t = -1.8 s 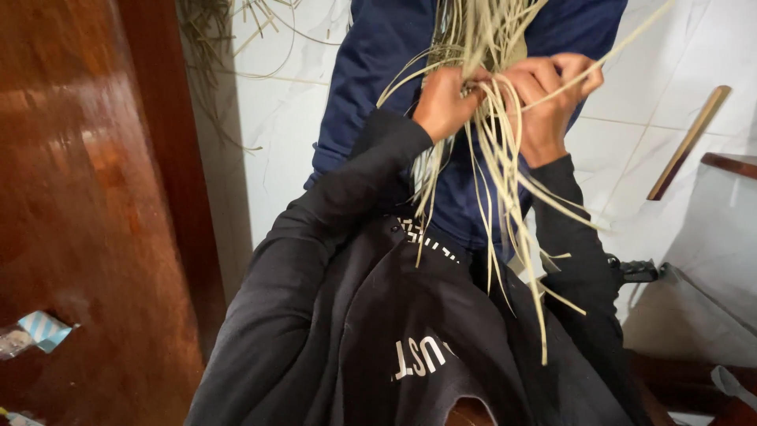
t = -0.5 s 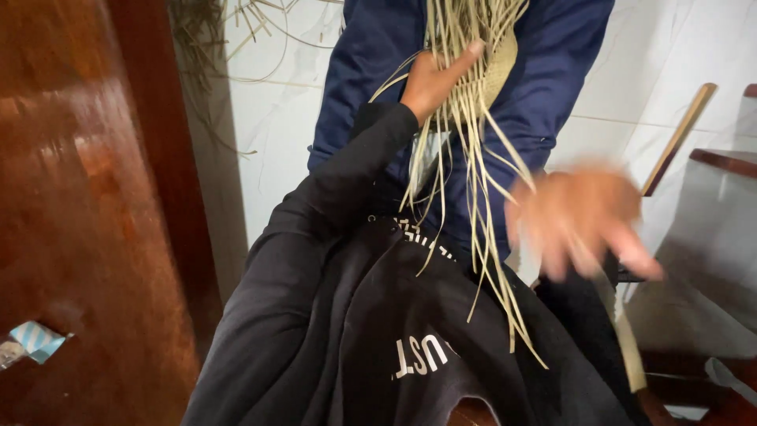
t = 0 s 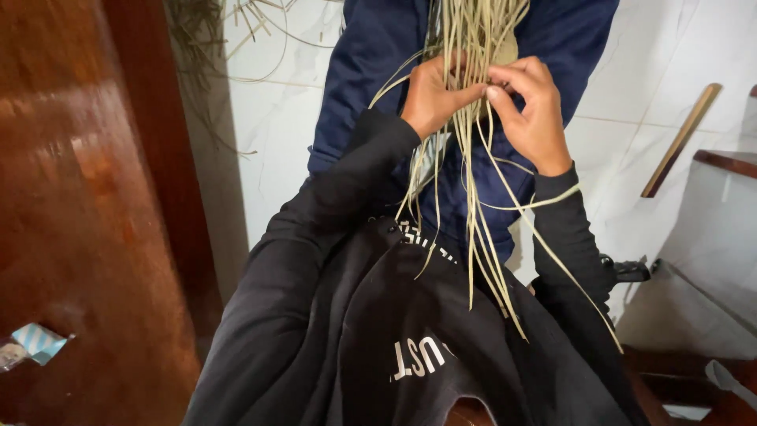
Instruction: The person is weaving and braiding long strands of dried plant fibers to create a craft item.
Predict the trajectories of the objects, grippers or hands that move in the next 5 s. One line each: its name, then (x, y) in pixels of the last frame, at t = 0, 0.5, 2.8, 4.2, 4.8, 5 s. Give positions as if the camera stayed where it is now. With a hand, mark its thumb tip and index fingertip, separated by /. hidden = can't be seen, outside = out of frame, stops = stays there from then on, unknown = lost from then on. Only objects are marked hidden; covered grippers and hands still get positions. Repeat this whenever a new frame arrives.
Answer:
left hand: (481, 90)/(475, 65) (474, 81)/(473, 76) (442, 92)/(443, 93) (452, 90)/(454, 86) (456, 94)/(456, 89) (460, 102)/(462, 90)
right hand: (491, 91)/(488, 72) (382, 196)/(366, 183) (454, 102)/(452, 98) (461, 93)/(459, 96) (466, 96)/(463, 103) (466, 86)/(469, 81)

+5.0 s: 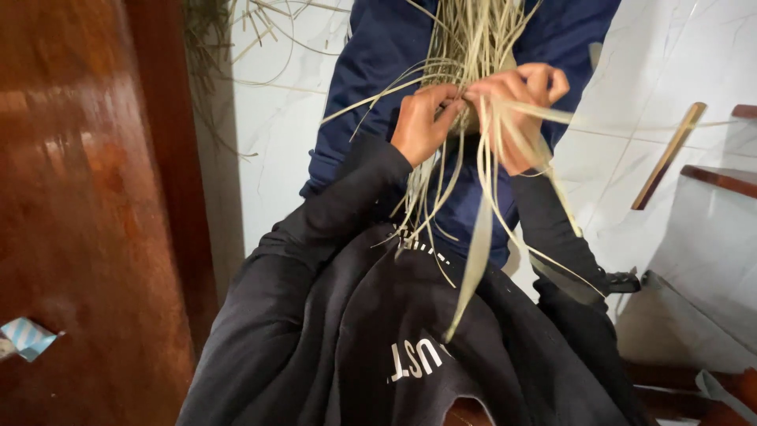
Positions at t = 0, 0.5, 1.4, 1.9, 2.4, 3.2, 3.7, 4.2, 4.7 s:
partly woven straw basket with long loose strands: (468, 78) (472, 76) (471, 67) (474, 52) (474, 49) (454, 61) (454, 59) (456, 60) (461, 52)
left hand: (457, 108)/(459, 96) (457, 105)/(459, 96) (457, 86)/(456, 86) (457, 80)/(447, 92) (461, 81)/(460, 75) (452, 67)/(422, 94) (455, 82)/(450, 80) (453, 85)/(457, 75) (476, 64)/(463, 53)
right hand: (464, 92)/(467, 88) (459, 98)/(471, 96) (473, 95)/(471, 103) (470, 91)/(477, 96) (464, 84)/(498, 65) (458, 89)/(459, 94) (453, 90)/(462, 88) (454, 72)/(468, 67) (447, 97)/(482, 60)

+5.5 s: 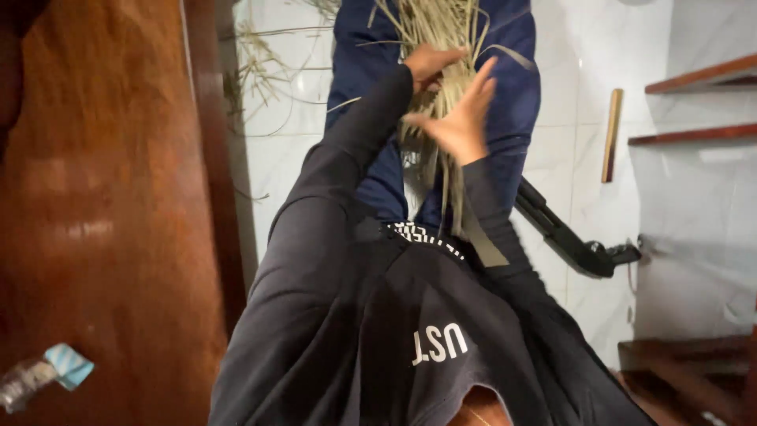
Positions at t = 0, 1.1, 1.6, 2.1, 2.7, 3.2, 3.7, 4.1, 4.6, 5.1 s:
partly woven straw basket with long loose strands: (440, 73) (482, 0) (439, 70) (437, 78) (439, 76) (439, 81) (437, 80) stops
left hand: (460, 52)/(450, 66) outside (447, 103)/(438, 108) (445, 94)/(437, 101) (445, 98)/(443, 103) (450, 102)/(444, 97) (447, 99)/(437, 95) (450, 95)/(437, 86) (417, 83)/(416, 94) (418, 92)/(409, 96)
right hand: (408, 110)/(496, 64) (432, 36)/(468, 25) unknown

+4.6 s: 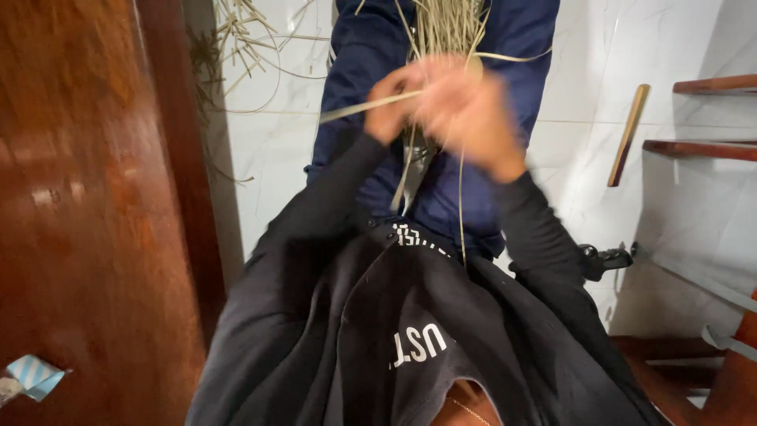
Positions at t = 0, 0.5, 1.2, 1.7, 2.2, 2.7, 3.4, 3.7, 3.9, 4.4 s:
partly woven straw basket with long loose strands: (447, 69) (446, 72) (441, 81) (435, 84) (443, 81) (436, 81) (432, 88) (427, 99) (423, 100) (427, 93)
left hand: (423, 81)/(421, 91) (424, 90)/(414, 94) (413, 100)/(412, 102) stops
right hand: (429, 118)/(420, 100) (459, 91)/(455, 104) (452, 132)/(452, 79) (439, 114)/(428, 99) (543, 64)/(538, 31) (508, 84)/(502, 41) (425, 103)/(429, 93) (418, 102)/(422, 98) (415, 99)/(417, 91) (414, 94)/(423, 92)

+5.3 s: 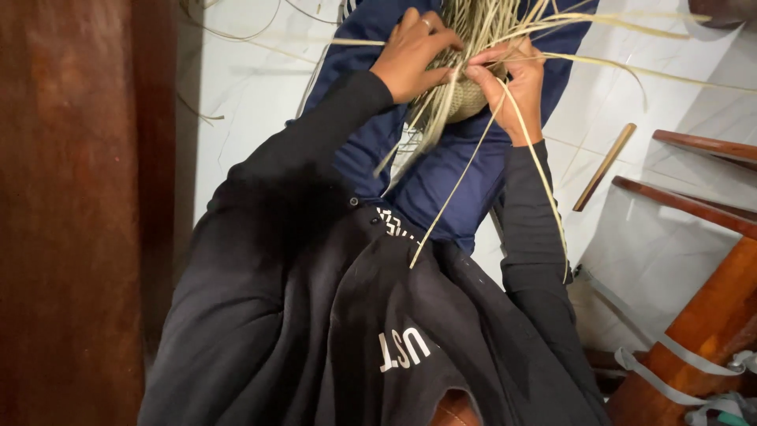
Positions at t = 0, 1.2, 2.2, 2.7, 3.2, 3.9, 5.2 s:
partly woven straw basket with long loose strands: (466, 71) (467, 73) (473, 50) (470, 64) stops
left hand: (447, 71)/(454, 51) (441, 77)/(442, 73) (455, 64)/(445, 53) (452, 74)/(457, 69) (452, 74)/(455, 63) (456, 70)/(453, 72) (464, 76)/(463, 70)
right hand: (467, 71)/(472, 63) (456, 71)/(461, 68) (470, 70)/(469, 59) (462, 67)/(466, 57) (471, 73)/(471, 71) (468, 85)/(465, 80) (468, 64)/(480, 57)

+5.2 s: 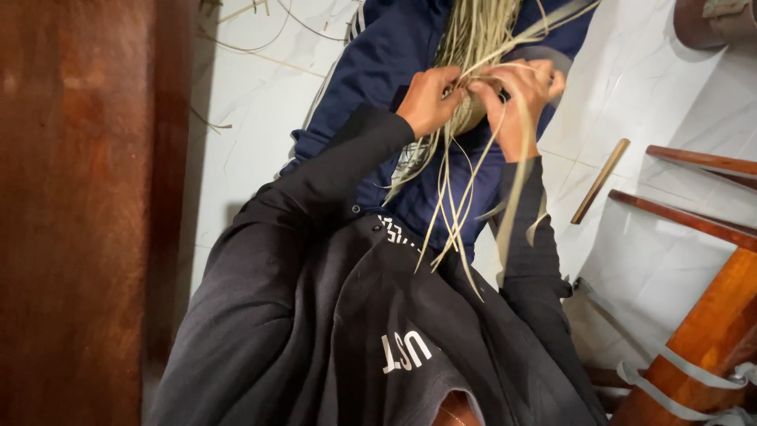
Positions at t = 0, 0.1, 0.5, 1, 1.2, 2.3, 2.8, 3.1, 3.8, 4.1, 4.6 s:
left hand: (460, 93)/(459, 87) (460, 90)/(459, 86) (460, 96)/(462, 87) (461, 95)/(463, 88) (459, 89)/(455, 88) (460, 94)/(459, 87) (470, 90)/(460, 86) (472, 79)/(462, 84) (477, 90)/(462, 89) (467, 96)/(466, 84) (470, 95)/(460, 91)
right hand: (464, 82)/(474, 75) (463, 91)/(473, 86) (464, 82)/(479, 81) (471, 80)/(476, 79) (467, 90)/(473, 99) (470, 80)/(482, 79) (468, 133)/(471, 132) (454, 157)/(430, 145) (473, 90)/(474, 80) (489, 86)/(486, 77) (484, 93)/(485, 91)

